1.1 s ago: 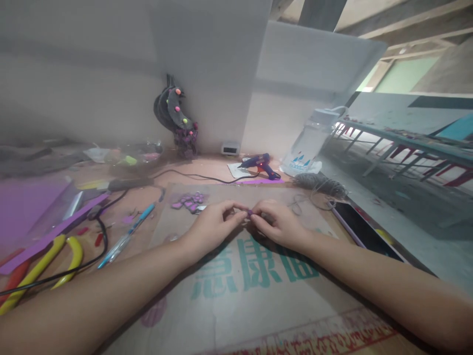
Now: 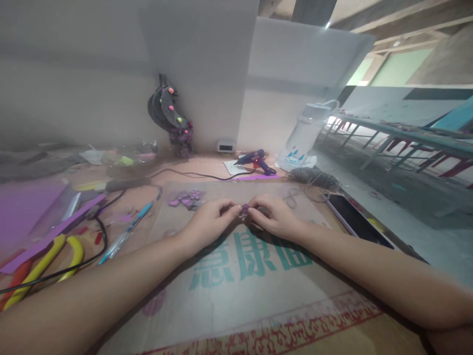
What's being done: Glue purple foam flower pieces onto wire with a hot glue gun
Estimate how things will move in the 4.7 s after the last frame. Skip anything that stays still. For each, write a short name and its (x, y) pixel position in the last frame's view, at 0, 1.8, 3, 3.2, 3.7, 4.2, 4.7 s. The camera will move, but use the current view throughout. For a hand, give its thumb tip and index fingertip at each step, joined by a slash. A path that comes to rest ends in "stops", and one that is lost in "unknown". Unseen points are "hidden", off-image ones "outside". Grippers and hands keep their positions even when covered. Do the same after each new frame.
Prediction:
right hand: (249, 209)/(249, 217) (252, 168)/(252, 160) (245, 170)/(244, 170) (230, 173)/(232, 171) (232, 173)/(235, 166) (203, 169)/(200, 169) (193, 171)/(190, 181)

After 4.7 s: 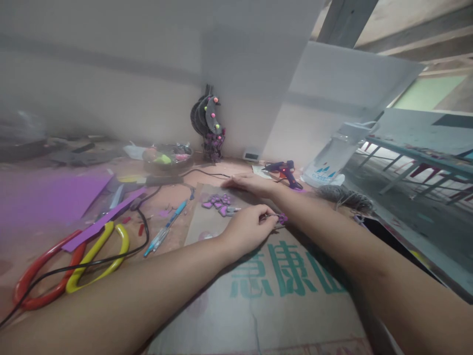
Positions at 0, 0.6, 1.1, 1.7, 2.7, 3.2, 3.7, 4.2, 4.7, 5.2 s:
blue hot glue gun: (282, 171) (282, 171) (282, 171) (282, 171) (276, 163) (327, 190) (330, 220) (322, 222) stops
right hand: (228, 176)/(222, 186) (209, 174)/(210, 184) (188, 190)/(192, 190) (291, 173)/(292, 187) (271, 173)/(272, 169) (307, 199)/(306, 198) (315, 227)/(309, 225) (309, 229)/(308, 230) stops

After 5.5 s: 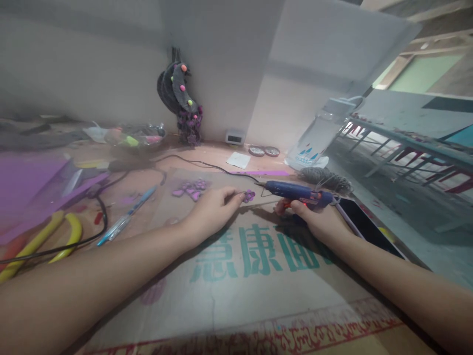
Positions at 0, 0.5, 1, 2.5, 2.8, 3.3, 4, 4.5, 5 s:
purple foam flower on wire: (249, 195) (251, 200) (252, 200) (253, 203) (254, 204) (253, 205) (253, 205) (254, 201) (256, 201)
blue hot glue gun: (297, 193) (298, 154) (255, 152) (228, 149) stops
left hand: (244, 194)/(244, 205) (247, 199)/(246, 210) (247, 199)/(241, 212) (248, 201)/(249, 212) (248, 202)/(247, 213) (249, 202)/(249, 214) (249, 204)/(248, 215) (249, 201)/(248, 213) (248, 197)/(250, 202)
right hand: (288, 200)/(283, 210) (292, 161)/(283, 166) (252, 157)/(253, 154) (234, 171)/(229, 167) (226, 183)/(223, 171) (265, 178)/(263, 166) (263, 167)/(263, 167) (258, 200)/(255, 205) (262, 201)/(257, 205)

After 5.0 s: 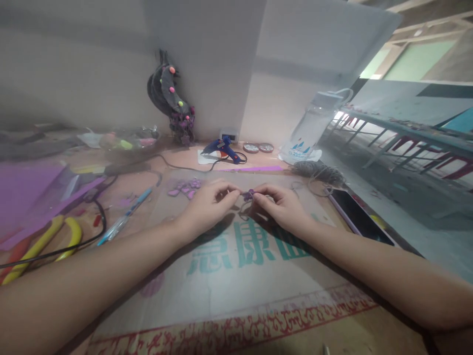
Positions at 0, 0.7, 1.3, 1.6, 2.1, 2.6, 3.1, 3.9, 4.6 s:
left hand: (239, 192)/(242, 197) (241, 198)/(240, 205) (226, 176)/(228, 184) (233, 184)/(235, 200) (243, 194)/(240, 200) (241, 195)/(239, 200) (242, 196)/(239, 200) (240, 196)/(237, 202) (243, 205)/(239, 208)
right hand: (254, 195)/(250, 199) (250, 201)/(246, 204) (250, 198)/(248, 203) (253, 196)/(250, 201) (276, 197)/(268, 198) unknown

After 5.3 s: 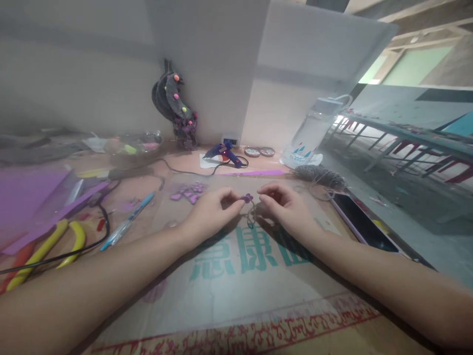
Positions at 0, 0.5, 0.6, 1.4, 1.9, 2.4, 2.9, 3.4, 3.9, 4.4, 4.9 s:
right hand: (261, 195)/(260, 193) (256, 209)/(251, 211) (257, 211)/(253, 215) (252, 208)/(260, 200) (256, 201)/(256, 205) (261, 199)/(260, 200) (256, 205)/(254, 212) (255, 200)/(252, 205) (254, 202)/(253, 207) stops

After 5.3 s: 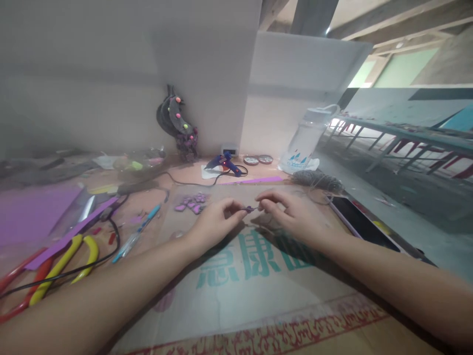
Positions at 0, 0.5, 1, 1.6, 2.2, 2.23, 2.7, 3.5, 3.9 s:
purple foam flower on wire: (249, 209) (249, 208) (250, 209) (250, 208) (246, 205) (246, 204) (240, 196) stops
blue hot glue gun: (223, 163) (223, 163) (226, 161) (262, 163) (278, 192) (279, 192) (279, 197) (274, 201) (274, 201)
left hand: (246, 211)/(246, 212) (246, 211)/(244, 212) (246, 212)/(245, 214) (244, 211)/(244, 213) (242, 207)/(241, 209) (242, 206)/(241, 208) (236, 199)/(235, 201) stops
right hand: (262, 202)/(257, 203) (251, 187)/(248, 174) (225, 171)/(229, 167) (255, 175)/(254, 173) (266, 200)/(264, 203) (266, 199)/(265, 204) (269, 204)/(268, 207) (263, 209)/(274, 210) (263, 207)/(275, 211)

